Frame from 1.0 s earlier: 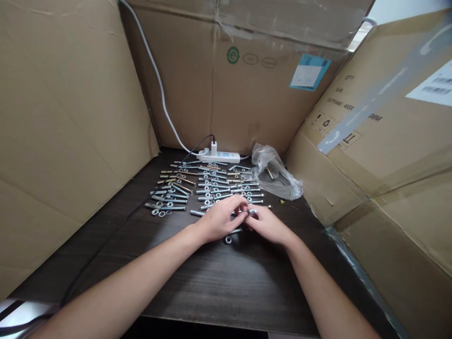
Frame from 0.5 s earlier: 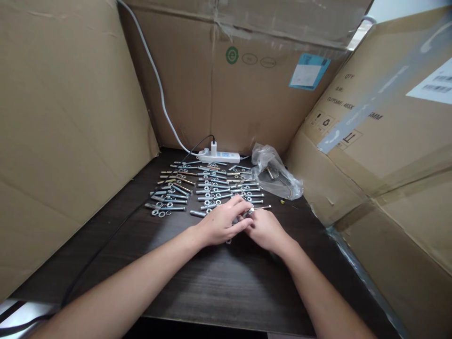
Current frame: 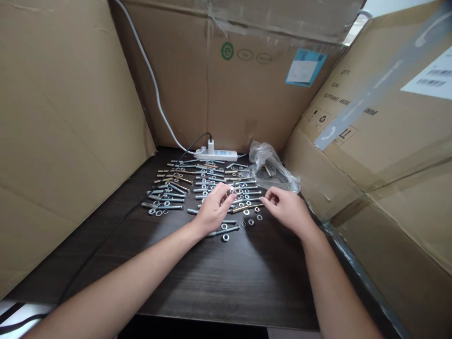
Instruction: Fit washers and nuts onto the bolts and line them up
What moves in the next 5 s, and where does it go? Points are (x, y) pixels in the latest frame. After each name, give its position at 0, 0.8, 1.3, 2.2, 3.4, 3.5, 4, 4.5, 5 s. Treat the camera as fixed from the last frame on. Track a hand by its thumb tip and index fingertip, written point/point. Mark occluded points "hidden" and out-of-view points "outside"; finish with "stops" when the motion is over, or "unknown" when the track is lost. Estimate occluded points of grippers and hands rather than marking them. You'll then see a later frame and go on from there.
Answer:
silver bolt: (230, 192) (234, 201) (234, 201) stops
silver flat washer: (259, 218) (259, 218) (259, 217) (250, 203) (243, 201) (243, 202) hidden hidden hidden
thin spring washer: (244, 224) (244, 224) (244, 224) (244, 224) (244, 224) (244, 224) (243, 224) (244, 205) (243, 202)
left hand: (236, 195)/(237, 198) (239, 203)/(242, 200) (240, 205)/(242, 201) (241, 207)/(242, 204) stops
right hand: (261, 201)/(266, 206) (261, 219)/(262, 219) (261, 221)/(263, 219) (253, 204)/(255, 210) (245, 206)/(245, 205) (246, 206)/(245, 205) (247, 227)/(245, 224) (246, 207)/(246, 209) (246, 202)/(243, 205)

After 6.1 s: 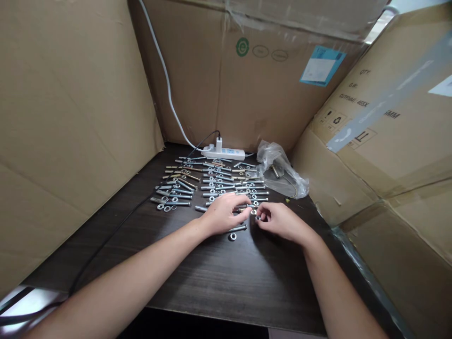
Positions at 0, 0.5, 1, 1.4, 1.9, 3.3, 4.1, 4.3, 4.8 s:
silver hex nut: (258, 219) (253, 203) stops
right hand: (259, 221)/(258, 219) (254, 206)/(254, 201) (252, 205)/(252, 205) (256, 205)/(254, 205) (258, 201)/(257, 215) (255, 208)/(250, 202) (255, 202)/(255, 215) (255, 204)/(255, 210) (257, 201)/(257, 213)

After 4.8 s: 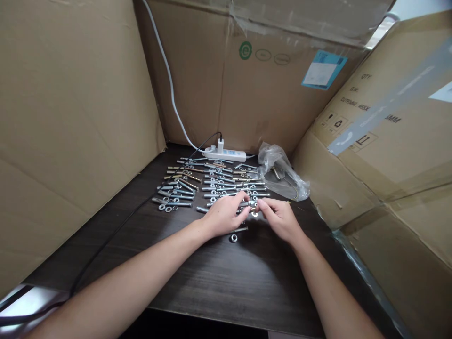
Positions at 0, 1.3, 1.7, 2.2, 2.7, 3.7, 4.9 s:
silver bolt: (246, 204) (246, 204) (247, 205) (247, 207) (252, 204) (258, 201) (290, 183)
right hand: (259, 202)/(258, 215) (257, 209)/(251, 200) (257, 203)/(255, 213) (254, 208)/(251, 211) (260, 202)/(263, 212) (269, 193)/(269, 207) (286, 188)/(288, 189)

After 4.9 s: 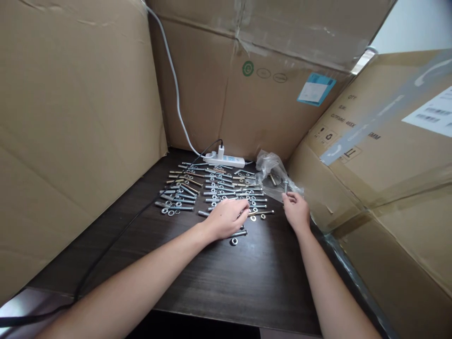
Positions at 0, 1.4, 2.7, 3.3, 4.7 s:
long gold bolt: (260, 213) (260, 213) (256, 212) (257, 209) (253, 204)
left hand: (249, 211)/(246, 215) (233, 213)/(236, 218) (236, 221)/(240, 223) (236, 224)/(248, 218) (236, 219)/(248, 212)
right hand: (283, 194)/(284, 195) (270, 205)/(267, 205) (270, 208)/(265, 207) (269, 208)/(265, 207) (263, 203)/(259, 201)

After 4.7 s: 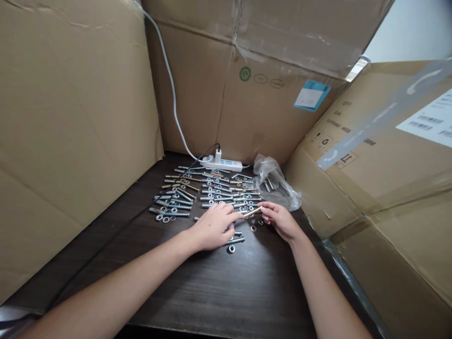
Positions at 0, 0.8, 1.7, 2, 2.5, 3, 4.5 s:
long gold bolt: (251, 213) (251, 211) (238, 212) (237, 213) (235, 209) (236, 211) (237, 214)
left hand: (234, 226)/(246, 219) (231, 221)/(248, 205) (235, 226)/(240, 200) (236, 227)/(239, 202) (236, 223)/(236, 197) (236, 226)/(239, 200) (236, 228)/(241, 203)
right hand: (261, 208)/(257, 206) (257, 208)/(251, 205) (240, 220)/(237, 222) (239, 224)/(237, 227) (252, 214)/(250, 219) (262, 224)/(259, 223) (254, 236)/(256, 232)

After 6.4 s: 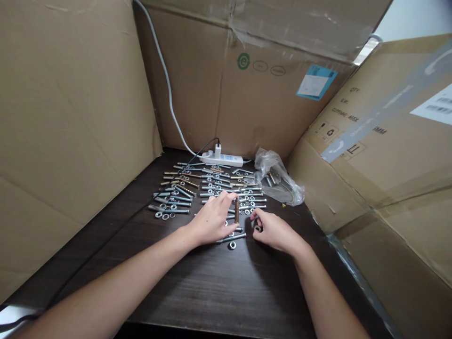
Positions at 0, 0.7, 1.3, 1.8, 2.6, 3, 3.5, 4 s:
long gold bolt: (237, 210) (239, 215) (244, 222) (245, 219) (248, 219) (248, 221) (245, 220) (243, 220)
gold flat washer: (254, 222) (256, 204) (250, 204) stops
left hand: (236, 225)/(241, 199) (238, 232)/(244, 204) (241, 238)/(250, 207) (243, 236)/(249, 204) (247, 236)/(253, 208) (248, 238)/(251, 210) (245, 237)/(251, 207) (242, 234)/(252, 204)
right hand: (259, 233)/(252, 223) (259, 206)/(255, 205) (254, 204)/(253, 201) (255, 205)/(254, 201) (253, 205)/(254, 201) (253, 208)/(252, 204) (252, 211)/(252, 203) (258, 207)/(255, 200)

